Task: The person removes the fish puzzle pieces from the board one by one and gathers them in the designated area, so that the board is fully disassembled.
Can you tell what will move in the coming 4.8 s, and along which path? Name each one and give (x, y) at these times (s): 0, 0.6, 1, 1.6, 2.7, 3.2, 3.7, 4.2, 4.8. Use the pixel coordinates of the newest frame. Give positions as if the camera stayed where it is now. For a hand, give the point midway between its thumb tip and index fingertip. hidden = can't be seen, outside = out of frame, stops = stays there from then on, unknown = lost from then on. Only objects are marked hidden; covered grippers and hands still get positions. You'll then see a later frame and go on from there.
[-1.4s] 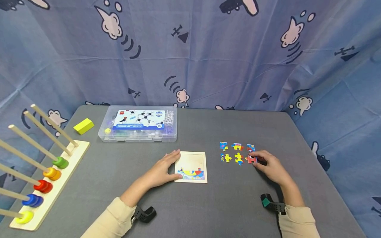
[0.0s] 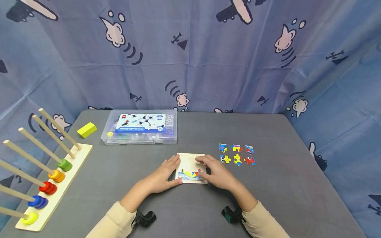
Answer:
blue, yellow and pink corner puzzle piece: (182, 175) (181, 175) (181, 175) (182, 174) (216, 168) (225, 171) stops
right hand: (203, 166) (188, 173) (189, 174) (189, 174) (222, 167) (231, 170) (231, 171) (231, 168) (213, 172)

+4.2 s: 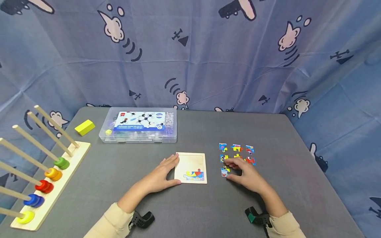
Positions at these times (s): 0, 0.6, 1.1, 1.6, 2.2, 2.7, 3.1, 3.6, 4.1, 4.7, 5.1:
yellow and blue fish-belly puzzle piece: (190, 176) (190, 176) (190, 176) (190, 176) (190, 176) (191, 175) (191, 175) (192, 175) (214, 171) (240, 172) (240, 173)
right hand: (231, 169) (213, 173) (197, 174) (196, 177) (196, 177) (196, 176) (196, 175) (197, 175) (219, 171) (243, 172) (245, 173)

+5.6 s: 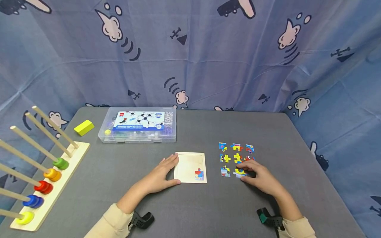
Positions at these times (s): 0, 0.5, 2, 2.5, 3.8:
right hand: (244, 172) (236, 172) (205, 174) (205, 174) unknown

